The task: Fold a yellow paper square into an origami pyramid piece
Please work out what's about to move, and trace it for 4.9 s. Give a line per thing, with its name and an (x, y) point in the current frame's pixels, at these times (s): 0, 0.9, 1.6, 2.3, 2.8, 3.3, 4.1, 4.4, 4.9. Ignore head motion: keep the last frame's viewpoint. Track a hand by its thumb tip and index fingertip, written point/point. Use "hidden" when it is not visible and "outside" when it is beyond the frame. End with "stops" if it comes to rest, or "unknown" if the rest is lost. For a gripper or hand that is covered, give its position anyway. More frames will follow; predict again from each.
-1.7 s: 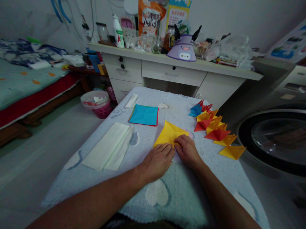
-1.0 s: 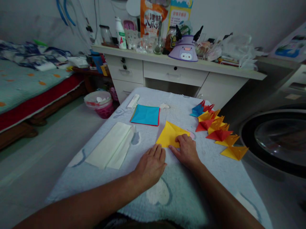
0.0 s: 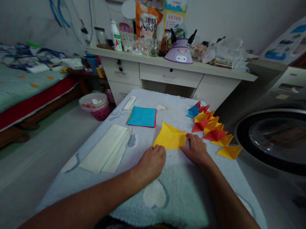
left hand: (163, 160)/(163, 157) (167, 153)/(167, 153) (166, 151)/(170, 146) (166, 150)/(171, 142) (168, 150)/(171, 151) (168, 150)/(170, 151) (171, 157)/(169, 147) (172, 155)/(167, 148) (167, 151)/(168, 151)
right hand: (182, 146)/(186, 136) (188, 144)/(188, 135) (181, 145)/(182, 144) stops

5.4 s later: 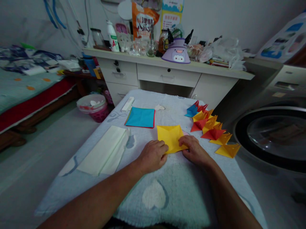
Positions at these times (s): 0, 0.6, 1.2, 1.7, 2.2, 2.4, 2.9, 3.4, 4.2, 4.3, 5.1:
left hand: (166, 155)/(165, 154) (164, 153)/(163, 156) (164, 153)/(162, 156) (164, 154)/(172, 148) (168, 156)/(171, 155) (168, 156)/(173, 154) (166, 157)/(169, 155) (158, 163)/(162, 161) (159, 162)/(161, 162) (160, 162)/(161, 162) (160, 159)/(165, 155)
right hand: (186, 150)/(180, 147) (184, 144)/(181, 143) (181, 140)/(182, 140) (180, 139)/(182, 139) (181, 138)/(183, 138) (182, 139)/(182, 136) (171, 146)/(177, 140) (175, 143)/(181, 139) (186, 138)/(188, 135) (186, 138)/(188, 135) (184, 141)/(182, 138)

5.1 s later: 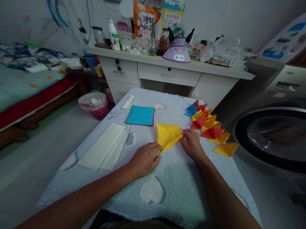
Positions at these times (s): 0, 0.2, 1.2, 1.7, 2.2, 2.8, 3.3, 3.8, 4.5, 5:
left hand: (159, 156)/(164, 153) (165, 150)/(171, 137) (162, 146)/(167, 135) (157, 149)/(158, 150) (155, 149)/(156, 151) (154, 148)/(153, 150) (157, 151)/(164, 149) (159, 152)/(162, 151) (153, 156)/(152, 157) (148, 156)/(149, 158)
right hand: (183, 140)/(181, 136) (184, 139)/(184, 137) (185, 143)/(181, 139) (183, 147)/(176, 143) (178, 148)/(176, 148) (176, 143)/(178, 145) (176, 143)/(178, 140) (165, 145)/(174, 142) (178, 144)/(184, 139) (182, 144)/(185, 139)

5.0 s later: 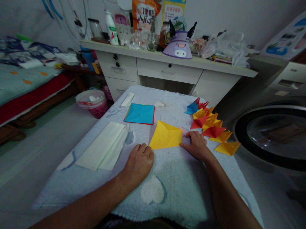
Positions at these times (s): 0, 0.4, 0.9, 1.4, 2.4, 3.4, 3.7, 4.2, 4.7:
left hand: (149, 155)/(149, 157) (146, 155)/(147, 157) (155, 140)/(159, 137) (159, 143)/(161, 137) (157, 145)/(163, 138) (157, 148)/(157, 150) (157, 146)/(156, 148) (155, 147)/(160, 144) (157, 147)/(164, 147)
right hand: (182, 143)/(186, 137) (185, 142)/(186, 137) (186, 141)/(182, 138) (181, 145)/(179, 143) (184, 142)/(182, 140) (181, 144)/(177, 143) (178, 142)/(178, 143) (177, 140)/(178, 135) (177, 139)/(175, 137)

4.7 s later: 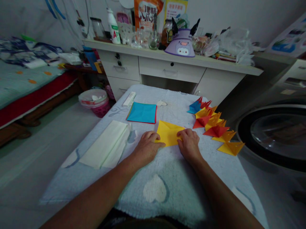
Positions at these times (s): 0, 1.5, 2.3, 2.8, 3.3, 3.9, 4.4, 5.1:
left hand: (159, 146)/(166, 147) (155, 145)/(158, 141) (157, 139)/(160, 137) (152, 141)/(159, 140) (152, 146)/(161, 140) (163, 151)/(166, 152) (162, 152)/(170, 150) (164, 154)/(167, 153)
right hand: (179, 138)/(177, 136) (184, 140)/(190, 135) (183, 142)/(179, 133) (186, 146)/(183, 142) (185, 146)/(182, 147) (184, 147)/(182, 147) (186, 149)/(183, 149) (185, 152)/(182, 151)

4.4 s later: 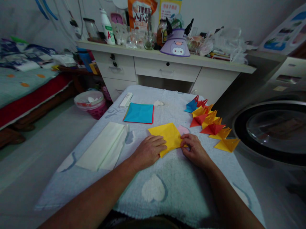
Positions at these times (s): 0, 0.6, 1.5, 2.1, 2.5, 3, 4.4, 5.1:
left hand: (160, 151)/(168, 149) (161, 154)/(165, 152) (161, 152)/(168, 150) (163, 145)/(161, 148) (160, 144)/(163, 137) (160, 145)/(161, 146) (171, 162)/(175, 151) (165, 157)/(165, 155)
right hand: (183, 148)/(181, 147) (182, 150)/(180, 150) (182, 150)/(180, 150) (181, 148)/(180, 148) (181, 147)/(181, 148) (181, 146)/(182, 148) (178, 146)/(181, 142) (184, 146)/(186, 135)

